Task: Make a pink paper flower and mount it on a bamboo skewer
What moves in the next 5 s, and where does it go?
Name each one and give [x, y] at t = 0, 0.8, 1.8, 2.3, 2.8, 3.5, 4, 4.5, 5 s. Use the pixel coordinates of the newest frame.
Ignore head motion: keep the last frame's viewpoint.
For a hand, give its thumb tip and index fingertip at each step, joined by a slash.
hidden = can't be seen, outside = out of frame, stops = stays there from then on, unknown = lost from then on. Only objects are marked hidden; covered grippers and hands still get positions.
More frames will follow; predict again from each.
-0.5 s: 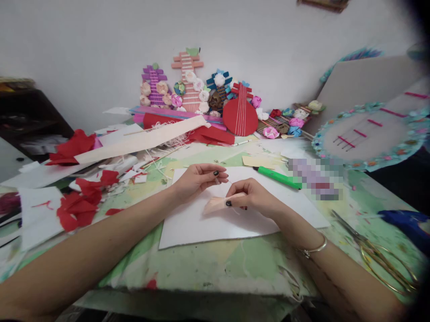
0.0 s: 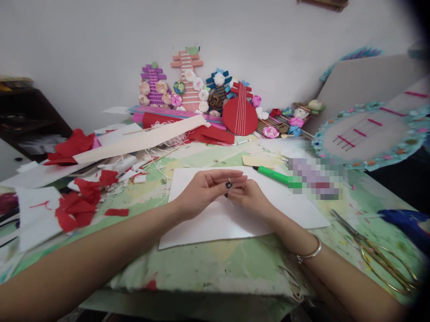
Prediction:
pleated pale pink paper: [232, 190] [243, 172] [229, 180] [234, 182] [232, 181] [231, 184] [230, 184] [235, 181] [237, 180]
left hand: [235, 185]/[243, 173] [213, 173]/[212, 158] [234, 183]/[232, 190] [235, 188]/[233, 194] [229, 176]/[220, 192] [232, 183]/[218, 195] [231, 182]/[221, 192] stops
right hand: [230, 194]/[231, 200] [244, 169]/[247, 172] [233, 180]/[234, 182] [235, 179]/[235, 180] [233, 180]/[232, 180] [229, 187]/[224, 182] [230, 186]/[231, 184] [233, 182]/[233, 180] [236, 179]/[233, 180]

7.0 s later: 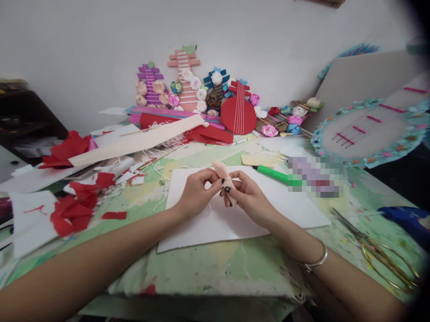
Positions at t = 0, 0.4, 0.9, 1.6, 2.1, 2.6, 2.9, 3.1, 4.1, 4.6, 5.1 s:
pleated pale pink paper: [227, 183] [230, 181] [234, 178] [236, 177] [231, 180] [212, 203] [210, 209] [213, 203] [236, 177] [232, 180] [233, 182]
thin white string: [224, 182] [227, 182] [230, 181] [229, 180] [228, 185] [222, 194] [218, 200] [221, 198] [229, 180] stops
left hand: [223, 180]/[217, 191] [226, 181]/[219, 189] [227, 183]/[224, 192] [228, 182]/[226, 194] [225, 185]/[223, 194] [216, 198]/[220, 199] [221, 196]/[218, 202] [226, 193]/[222, 198] [225, 183]/[223, 178] [234, 184]/[226, 192] [229, 181]/[223, 192]
right hand: [227, 186]/[228, 182] [228, 182]/[229, 182] [233, 176]/[234, 183] [237, 175]/[235, 182] [233, 183]/[235, 193] [228, 202]/[224, 213] [227, 204]/[220, 215] [229, 201]/[224, 211] [237, 176]/[236, 180] [233, 178]/[231, 183] [234, 180]/[231, 181]

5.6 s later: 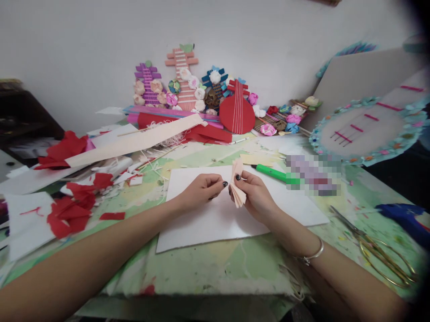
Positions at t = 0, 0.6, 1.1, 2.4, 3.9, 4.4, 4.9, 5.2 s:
pleated pale pink paper: [236, 182] [233, 184] [232, 182] [227, 189] [226, 185] stops
thin white string: [229, 183] [228, 184] [226, 180] [219, 176] stops
left hand: [227, 184]/[215, 193] [226, 185]/[215, 197] [224, 180]/[220, 189] [226, 184]/[225, 177] [223, 179]/[224, 175] [218, 178]/[220, 180] [219, 179]/[217, 179] [222, 178]/[217, 175]
right hand: [232, 177]/[234, 179] [230, 179]/[231, 183] [231, 177]/[232, 181] [226, 188]/[228, 183] [228, 184]/[225, 178] stops

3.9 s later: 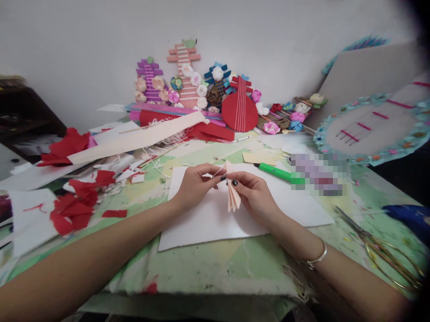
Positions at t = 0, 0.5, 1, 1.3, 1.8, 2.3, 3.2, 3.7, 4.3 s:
thin white string: [220, 174] [223, 175] [223, 175] [222, 175] [228, 178] [226, 179] [223, 178] [225, 182] [226, 180]
left hand: [226, 177]/[227, 174] [221, 177]/[223, 178] [222, 177]/[220, 177] [225, 176]/[221, 174] [208, 160]/[207, 159] [229, 188]/[226, 172] [226, 178]/[213, 177] [227, 183]/[225, 180] [222, 180]/[226, 181]

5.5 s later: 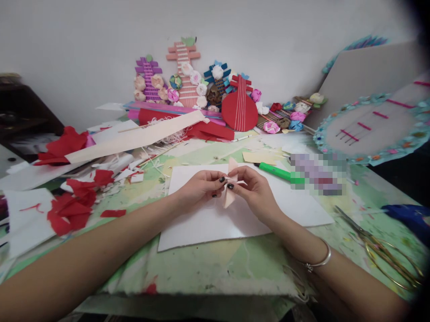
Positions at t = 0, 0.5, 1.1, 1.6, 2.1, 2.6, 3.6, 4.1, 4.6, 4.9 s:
left hand: [230, 181]/[228, 185] [232, 183]/[229, 185] [230, 185]/[228, 184] [224, 181]/[223, 176] [227, 178]/[222, 173] [230, 181]/[225, 175] [226, 185]/[223, 183] [227, 187]/[225, 194] [229, 182]/[224, 185] [225, 179]/[224, 189]
right hand: [229, 183]/[230, 178] [229, 187]/[229, 181] [232, 184]/[235, 185] [235, 180]/[242, 182] [238, 175]/[244, 179] [240, 176]/[244, 179] [236, 183]/[239, 183] [230, 184]/[237, 185] [236, 178]/[242, 181] [237, 179]/[243, 183]

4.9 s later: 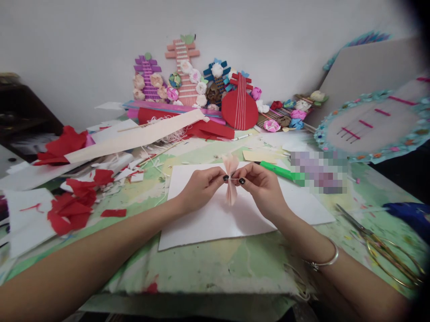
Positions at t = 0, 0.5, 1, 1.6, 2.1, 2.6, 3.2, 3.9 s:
pleated pale pink paper: [230, 180] [229, 181] [225, 185] [226, 186] [225, 185] [231, 195] [229, 198] [228, 197]
thin white string: [233, 179] [233, 181] [231, 184] [232, 182] [233, 181] [234, 185] [228, 184] [220, 183]
left hand: [226, 178]/[224, 188] [224, 184]/[228, 186] [224, 187]/[217, 193] [221, 185]/[221, 192] [219, 184]/[222, 191] [227, 190]/[230, 198] [229, 180]/[224, 191] [230, 189]/[225, 188]
right hand: [237, 178]/[243, 181] [235, 178]/[241, 181] [232, 181]/[238, 185] [236, 179]/[242, 183] [237, 179]/[243, 181] [234, 179]/[239, 182] [228, 187]/[231, 186] [229, 189]/[231, 187]

